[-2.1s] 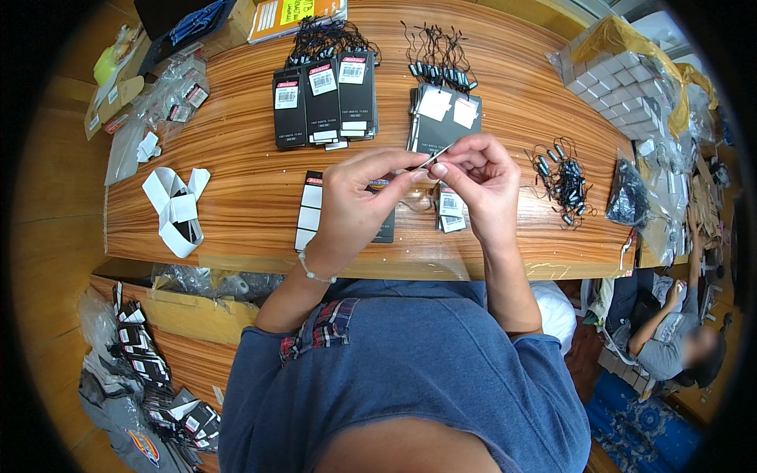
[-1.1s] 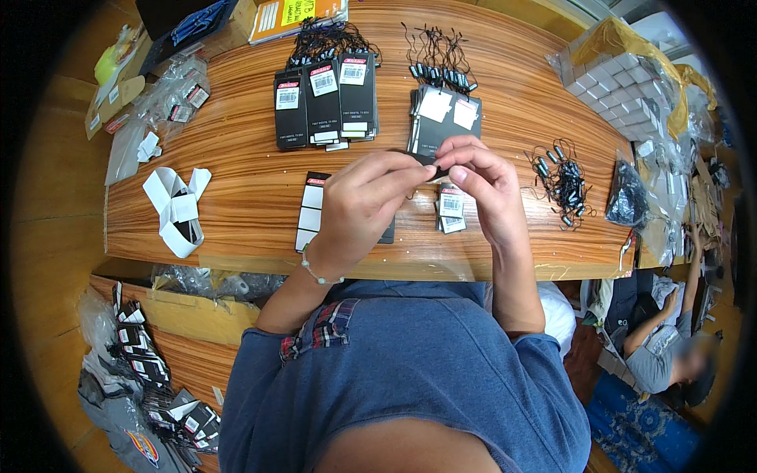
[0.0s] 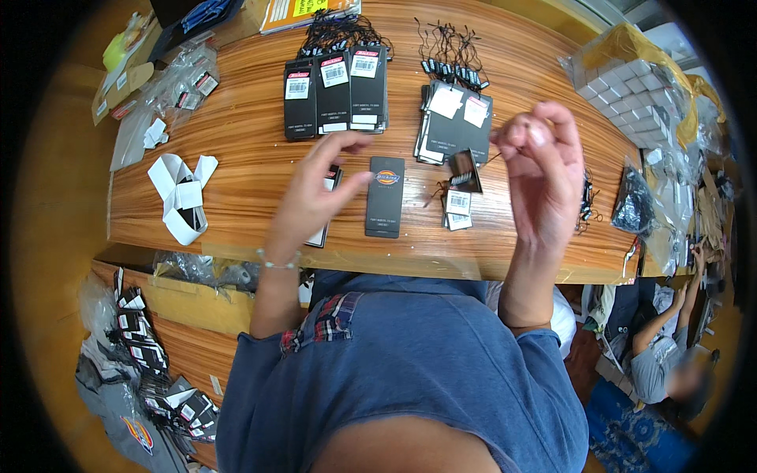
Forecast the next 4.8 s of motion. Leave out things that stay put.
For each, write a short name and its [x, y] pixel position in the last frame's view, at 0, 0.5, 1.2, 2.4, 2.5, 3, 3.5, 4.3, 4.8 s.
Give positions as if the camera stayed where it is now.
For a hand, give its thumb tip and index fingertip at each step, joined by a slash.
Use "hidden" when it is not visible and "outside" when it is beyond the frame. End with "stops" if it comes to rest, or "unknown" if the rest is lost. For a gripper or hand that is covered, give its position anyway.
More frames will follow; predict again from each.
black hang tag with barcode label: [465, 173] [447, 197] [427, 179] [407, 187] [411, 187] [399, 197] [401, 221] [426, 149] [403, 191]
black string with plastic seal: [479, 166] [488, 181] [427, 173] [421, 151] [428, 147] [435, 145] [444, 143] [455, 115] [473, 117]
narrow black and white tag: [328, 201] [316, 207] [303, 204] [360, 172] [364, 168] [341, 116] [378, 159] [421, 151] [437, 197]
left hand: [370, 180]/[371, 144] [320, 195]/[321, 159] [306, 181]/[297, 164] [412, 162]/[415, 145] [416, 164]/[420, 146] [405, 172]/[417, 165] [390, 149]/[392, 144] [448, 192]/[436, 134] [419, 155]/[412, 144]
right hand: [541, 132]/[536, 105] [546, 146]/[539, 123] [467, 147]/[463, 136] [428, 146]/[431, 144] [433, 146]/[435, 139] [440, 144]/[434, 143] [517, 103]/[499, 92] [504, 105]/[506, 80] [534, 105]/[539, 83]

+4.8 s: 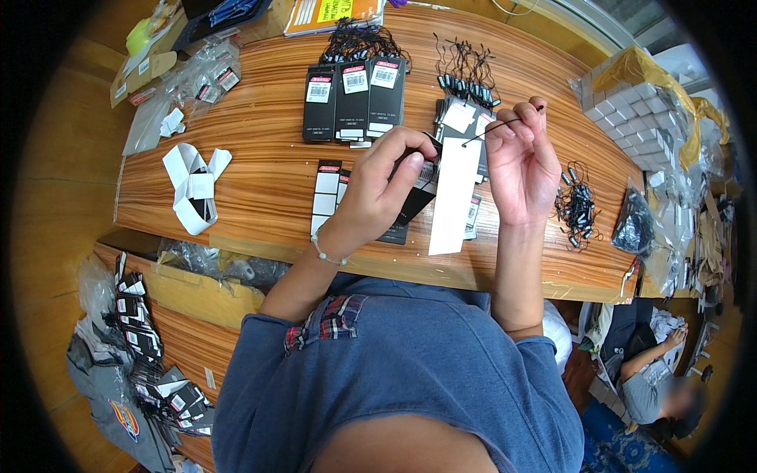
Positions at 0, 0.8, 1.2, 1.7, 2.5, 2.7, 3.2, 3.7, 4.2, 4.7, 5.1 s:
black hang tag with barcode label: [415, 197] [405, 129] [428, 162] [421, 193] [418, 185] [422, 186] [416, 197] [379, 183] [354, 175] [353, 187] [355, 186]
black string with plastic seal: [485, 131] [456, 127] [411, 139] [425, 144] [431, 157] [432, 165] [439, 175] [416, 143] [392, 184] [376, 214] [366, 232]
narrow black and white tag: [453, 196] [408, 198] [433, 160] [422, 189] [428, 182] [429, 187] [420, 202] [391, 190] [370, 183] [368, 193] [371, 196]
left hand: [432, 165]/[425, 154] [395, 131]/[392, 127] [399, 130]/[398, 129] [410, 137]/[417, 131] [412, 153]/[430, 143] [417, 159]/[433, 150] [430, 171]/[443, 164] [405, 140]/[416, 126] [365, 236]/[367, 228] [366, 251]/[366, 245] [361, 234]/[365, 227]
right hand: [542, 123]/[547, 103] [515, 123]/[515, 110] [473, 139]/[475, 127] [443, 155]/[450, 140] [448, 164]/[459, 150] [446, 169]/[457, 158] [446, 183]/[453, 165] [488, 170]/[479, 162] [495, 184]/[488, 179] [482, 190]/[475, 185] [456, 203]/[451, 197]

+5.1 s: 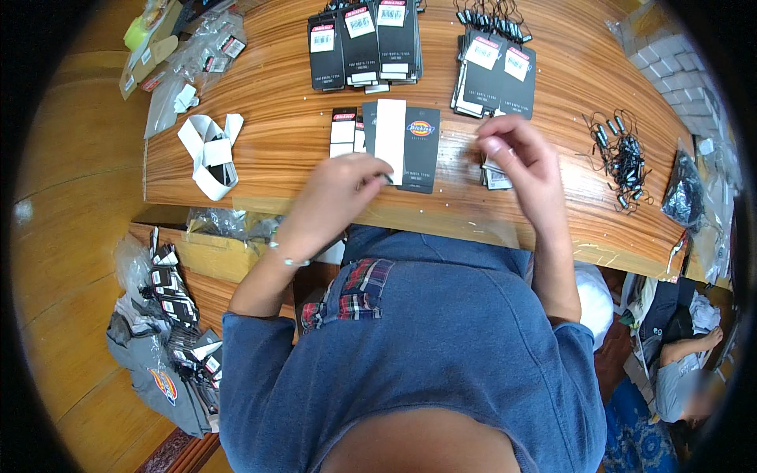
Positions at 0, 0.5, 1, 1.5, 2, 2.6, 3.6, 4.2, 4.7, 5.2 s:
black hang tag with barcode label: [371, 130] [383, 96] [455, 107] [495, 132] [529, 77] [519, 85] [517, 81] [528, 77] [538, 83] [552, 81]
black string with plastic seal: [387, 180] [387, 35] [501, 17] [542, 73] [557, 16] [520, 24] hidden hidden hidden hidden
narrow black and white tag: [390, 140] [403, 99] [475, 84] hidden hidden hidden hidden hidden hidden hidden
stack of strung black hang tags: [477, 73] [477, 73] [477, 73] [477, 73] [477, 73] [477, 73] [480, 76] [490, 70] [495, 74] [492, 67]
stack of strung black hang tags: [515, 80] [515, 80] [515, 80] [515, 80] [515, 80] [515, 80] [521, 87] [533, 87] [541, 87] [550, 78]
left hand: [381, 182]/[386, 174] [372, 38]/[360, 6] [439, 79]/[459, 48] [501, 112]/[510, 82] [534, 66]/[530, 44] [519, 75]/[524, 49] [486, 61]/[482, 60] [495, 55]/[477, 37] [496, 53]/[493, 44] [489, 46]/[488, 39]
right hand: [485, 144]/[480, 137] [381, 66]/[388, 74] [494, 30]/[479, 47] [565, 52]/[553, 58] outside outside [513, 72]/[527, 78] [520, 68]/[523, 67] [535, 57]/[529, 52] [554, 56]/[541, 50]

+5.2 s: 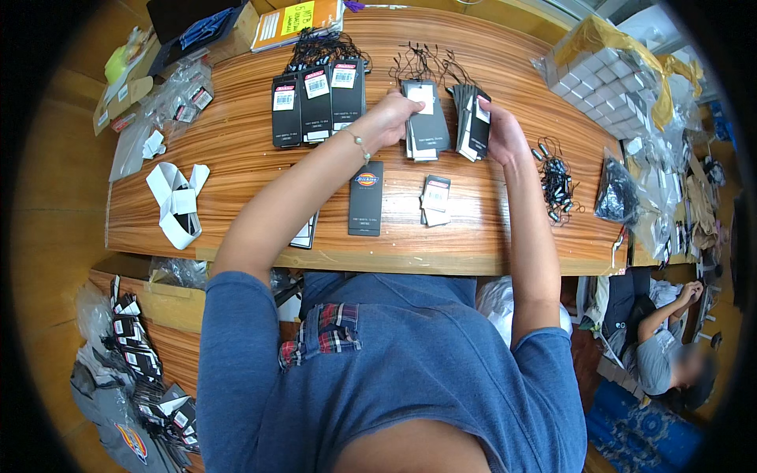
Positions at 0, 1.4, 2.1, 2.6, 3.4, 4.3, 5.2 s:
stack of strung black hang tags: [426, 119] [468, 108] [471, 105] [467, 107] [477, 112] [472, 115] [471, 94]
stack of strung black hang tags: [472, 123] [453, 119] hidden hidden hidden hidden hidden
left hand: [423, 102]/[423, 95] [437, 62]/[457, 76] [436, 48]/[414, 46] [476, 98]/[469, 83] [479, 100]/[472, 85] [467, 131]/[475, 90] [469, 129]/[467, 63]
right hand: [480, 101]/[469, 98] [457, 88]/[456, 92] [476, 124]/[486, 89] [466, 136]/[483, 95] [468, 134]/[490, 102] [471, 140]/[489, 108] [486, 115]/[483, 84]

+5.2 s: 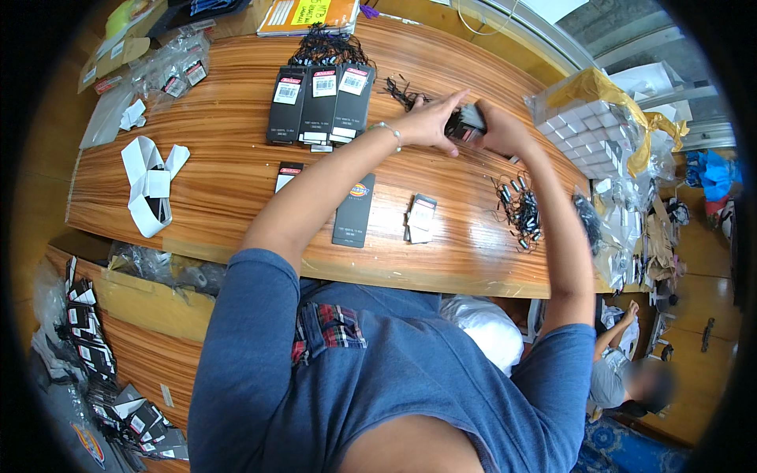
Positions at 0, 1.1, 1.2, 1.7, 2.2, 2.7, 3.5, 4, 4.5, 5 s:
stack of strung black hang tags: [471, 123] [569, 43] [562, 39] [592, 51] [598, 54] [589, 57] [445, 118] [394, 115] [395, 114] [372, 112]
left hand: [456, 153]/[465, 90] [485, 111]/[478, 89] [501, 97]/[489, 71] [473, 102]/[473, 96] [503, 113]/[475, 32] [508, 101]/[507, 105] [426, 34]/[403, 36] [394, 47]/[378, 47] [397, 49]/[377, 44] [389, 52]/[371, 48]
right hand: [474, 142]/[476, 112] [587, 58]/[560, 37] [588, 65]/[559, 40] [617, 78]/[571, 32] [619, 79]/[578, 33] [608, 83]/[568, 43] [433, 105]/[433, 98] [378, 101]/[401, 99] [379, 99]/[406, 100] [366, 96]/[392, 97]

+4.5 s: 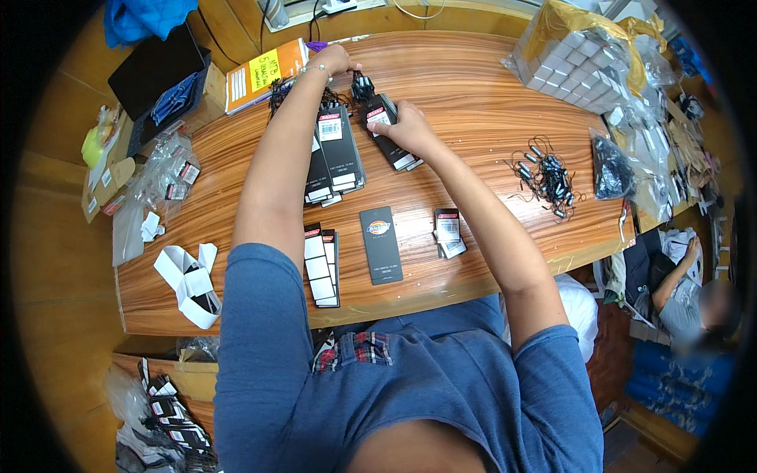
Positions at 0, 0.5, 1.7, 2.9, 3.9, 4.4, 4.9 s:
stack of strung black hang tags: [390, 134] [368, 141] stops
left hand: [365, 69]/[344, 72] [359, 74]/[341, 78] [354, 75]/[334, 79] [358, 73]/[341, 65] [344, 59]/[333, 36] [384, 248]/[361, 209] [383, 246]/[360, 211]
right hand: [368, 127]/[395, 116] [353, 131]/[380, 119] [359, 123]/[370, 116] [485, 212]/[477, 188] [482, 209]/[481, 198] [451, 227]/[452, 202] [446, 223]/[443, 213]

